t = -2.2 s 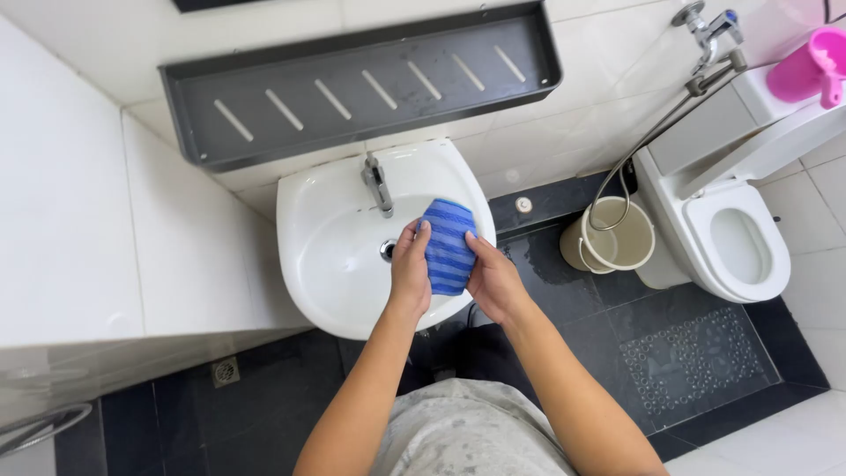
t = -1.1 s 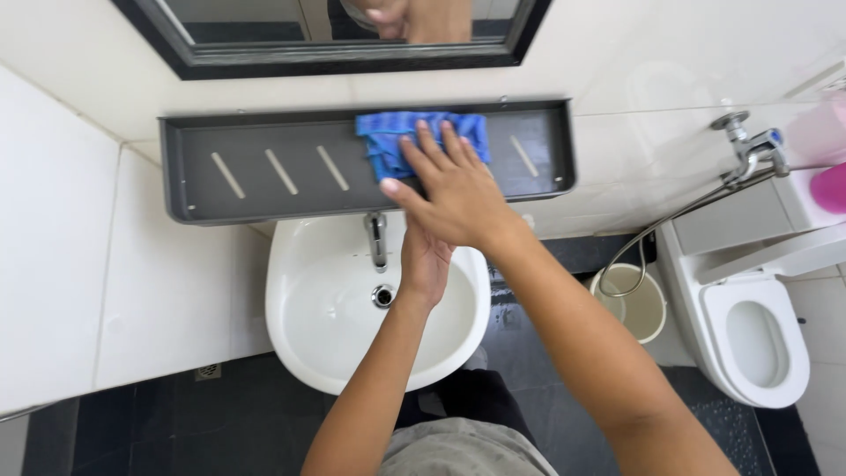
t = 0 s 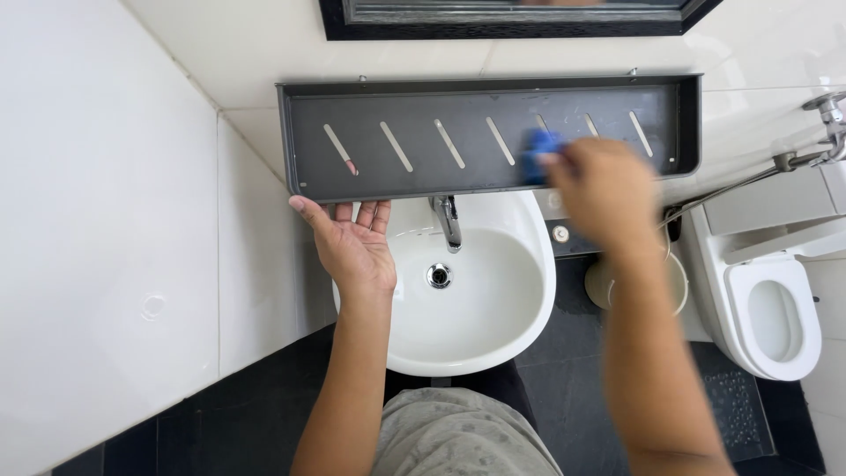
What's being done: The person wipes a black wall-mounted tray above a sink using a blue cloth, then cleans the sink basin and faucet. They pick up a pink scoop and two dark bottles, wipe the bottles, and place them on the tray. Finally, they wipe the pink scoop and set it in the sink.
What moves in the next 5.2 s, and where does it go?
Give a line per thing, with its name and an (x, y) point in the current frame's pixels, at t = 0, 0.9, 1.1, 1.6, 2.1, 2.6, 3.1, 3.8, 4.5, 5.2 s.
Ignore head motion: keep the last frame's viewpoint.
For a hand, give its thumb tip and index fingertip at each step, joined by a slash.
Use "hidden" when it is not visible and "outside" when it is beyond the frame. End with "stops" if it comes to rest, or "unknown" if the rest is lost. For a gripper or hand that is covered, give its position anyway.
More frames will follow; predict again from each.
blue striped cloth: (542, 156) (401, 180) (485, 171) (642, 177) (667, 156) (658, 121) (690, 161) (489, 210) (292, 256) (258, 216)
left hand: (291, 203)/(327, 167) (314, 189)/(369, 157) (328, 191)/(366, 158) (408, 186)/(429, 161) (489, 206)/(481, 184) (503, 202)/(491, 191) (514, 201)/(513, 207) (451, 242)/(469, 242) (242, 267)/(282, 254) (195, 182)/(213, 177)
right hand: (541, 157)/(566, 174) (397, 233)/(422, 219) (498, 197)/(498, 168) (626, 201)/(663, 188) (704, 153)/(669, 133) (661, 123)/(652, 130) (674, 166)/(665, 161) (482, 207)/(439, 226) (318, 255)/(305, 260) (327, 252)/(302, 262)

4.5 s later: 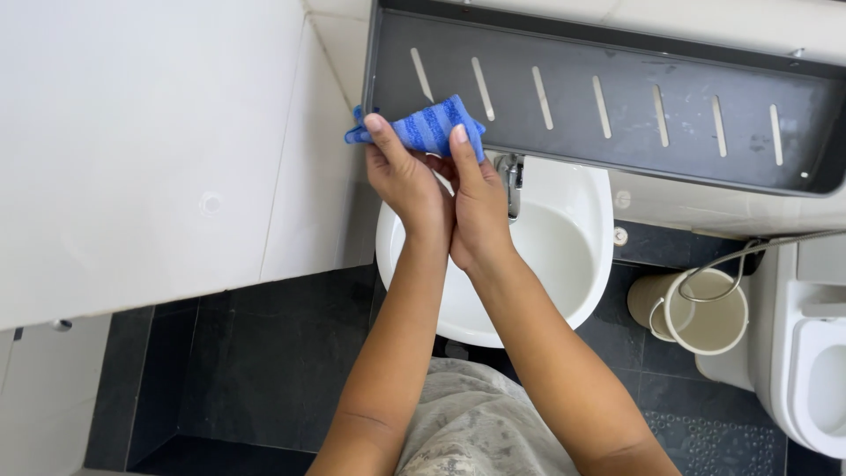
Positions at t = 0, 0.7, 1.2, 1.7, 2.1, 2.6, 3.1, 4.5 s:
blue striped cloth: (423, 130) (396, 80) (383, 101) (389, 146) (437, 134) (564, 126) (451, 23) (803, 198)
left hand: (372, 125)/(405, 129) (358, 16)/(365, 25) (383, 79)/(370, 72) (366, 144)/(373, 121) (399, 94)/(412, 79) (419, 80)/(379, 55) (480, 114)/(358, 77) (521, 99)/(393, 84)
right hand: (458, 133)/(435, 138) (467, 133)/(430, 140) (464, 126)/(433, 132) (491, 116)/(445, 130) (501, 87)/(452, 114) (595, 95)/(589, 86) (475, 37)/outside outside

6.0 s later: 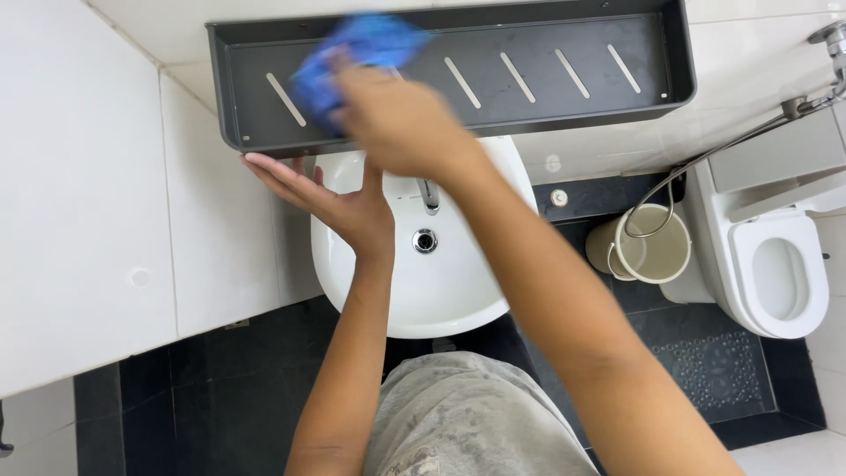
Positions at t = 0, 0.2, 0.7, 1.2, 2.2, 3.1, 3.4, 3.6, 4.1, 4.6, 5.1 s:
blue striped cloth: (352, 63) (258, 88) (504, 26) (466, 81) (459, 262) (452, 253) (451, 257) (459, 246) (474, 278) (458, 239) (461, 238)
left hand: (377, 142)/(252, 158) (354, 140)/(250, 162) (377, 143)/(240, 157) (376, 141)/(239, 157) (448, 258)/(446, 244) (430, 246)/(435, 237) (433, 241)/(443, 238) (436, 243)/(435, 242) (463, 302)/(467, 265) (456, 252)/(445, 221) (443, 262)/(430, 206)
right hand: (346, 118)/(339, 50) (265, 144)/(254, 125) (462, 75)/(478, 53) (485, 128)/(491, 103) (480, 243)/(477, 219) (460, 222)/(462, 227) (457, 229)/(451, 230) (480, 243)/(482, 238) (492, 278)/(496, 266) (497, 252)/(496, 197) (503, 232)/(506, 224)

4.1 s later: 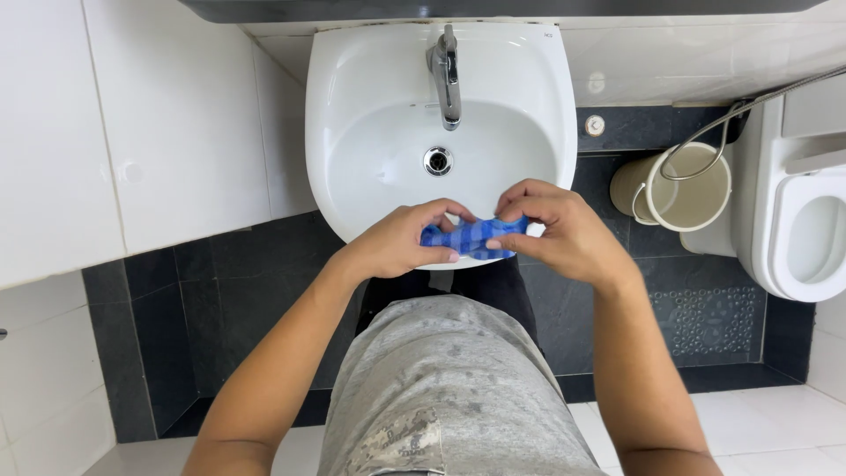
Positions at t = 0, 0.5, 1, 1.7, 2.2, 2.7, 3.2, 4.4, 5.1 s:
blue striped cloth: (473, 238) (463, 191) (468, 189) (439, 184) (474, 169) (452, 175) (446, 193) (485, 177) (470, 219)
left hand: (457, 262)/(469, 221) (456, 208)/(451, 167) (440, 215)/(437, 146) (463, 233)/(458, 154) (454, 199)/(449, 156) (447, 184)/(428, 146) (452, 190)/(435, 155) (415, 186)/(421, 115) (447, 230)/(425, 182)
right hand: (494, 242)/(501, 229) (505, 212)/(519, 147) (518, 188)/(524, 179) (474, 200)/(481, 181) (499, 179)/(480, 178) (484, 184)/(472, 159) (469, 188)/(446, 166) (534, 186)/(552, 136) (517, 225)/(532, 199)

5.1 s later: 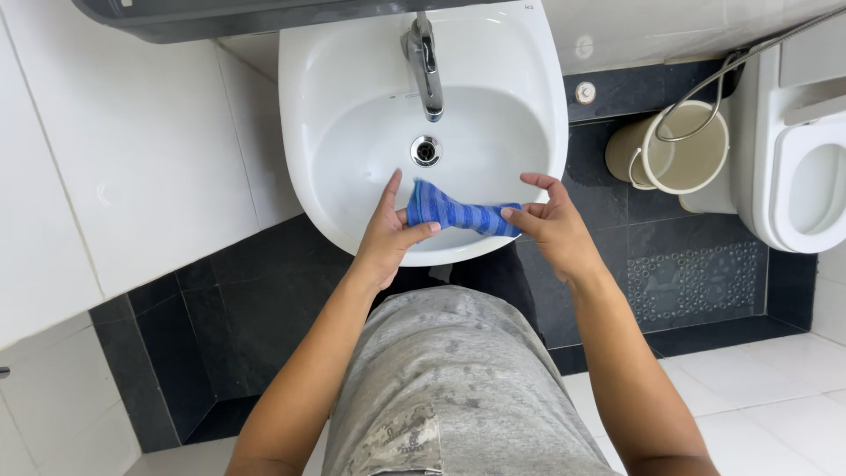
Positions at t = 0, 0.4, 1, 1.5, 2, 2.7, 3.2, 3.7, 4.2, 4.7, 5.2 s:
blue striped cloth: (459, 213) (475, 206) (548, 92) (471, 59) (522, 74) (499, 95) (378, 233) (271, 135) (270, 140) (425, 147) (352, 164)
left hand: (436, 226)/(410, 178) (437, 222)/(439, 208) (415, 178)/(412, 161) (408, 230)/(403, 214) (401, 228)/(395, 221) (391, 224)/(386, 221) (331, 237)/(313, 220) (282, 238)/(263, 219) (277, 229)/(254, 208) (281, 213)/(258, 192) (279, 213)/(257, 190)
right hand: (506, 214)/(520, 187) (525, 226)/(525, 207) (547, 92)/(539, 79) (430, 62)/(435, 28) (511, 76)/(542, 54) (497, 126)/(486, 83) (355, 254)/(362, 225) (252, 162)/(245, 124) (244, 169)/(232, 139) (405, 177)/(408, 141) (334, 198)/(332, 160)

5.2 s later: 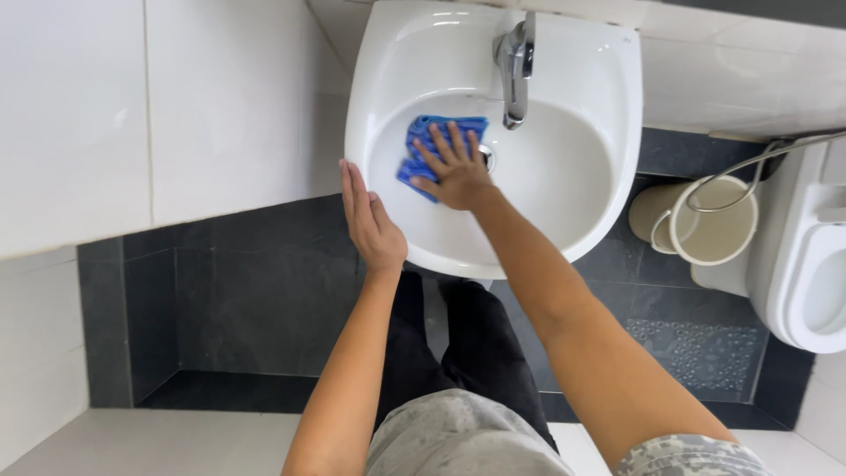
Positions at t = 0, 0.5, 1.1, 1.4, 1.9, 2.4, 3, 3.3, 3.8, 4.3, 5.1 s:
blue striped cloth: (439, 151) (420, 132) (601, 102) (527, 66) (563, 48) (602, 70) (587, 47) (605, 66) (591, 201) (509, 190) (367, 171)
left hand: (368, 189)/(352, 158) (375, 189)/(356, 157) (396, 193)/(357, 158) (397, 193)/(357, 164) (397, 194)/(355, 167) (394, 195)/(352, 166) (395, 188)/(352, 159) (397, 186)/(354, 156) (399, 198)/(355, 169) (408, 207)/(357, 178) (303, 230)/(321, 194)
right hand: (412, 183)/(417, 141) (383, 143)/(415, 113) (580, 145)/(571, 98) (520, 90)/(541, 28) (520, 97)/(546, 31) (595, 84)/(631, 40) (570, 46)/(608, 6) (584, 52)/(616, 21) (600, 175)/(623, 162) unknown

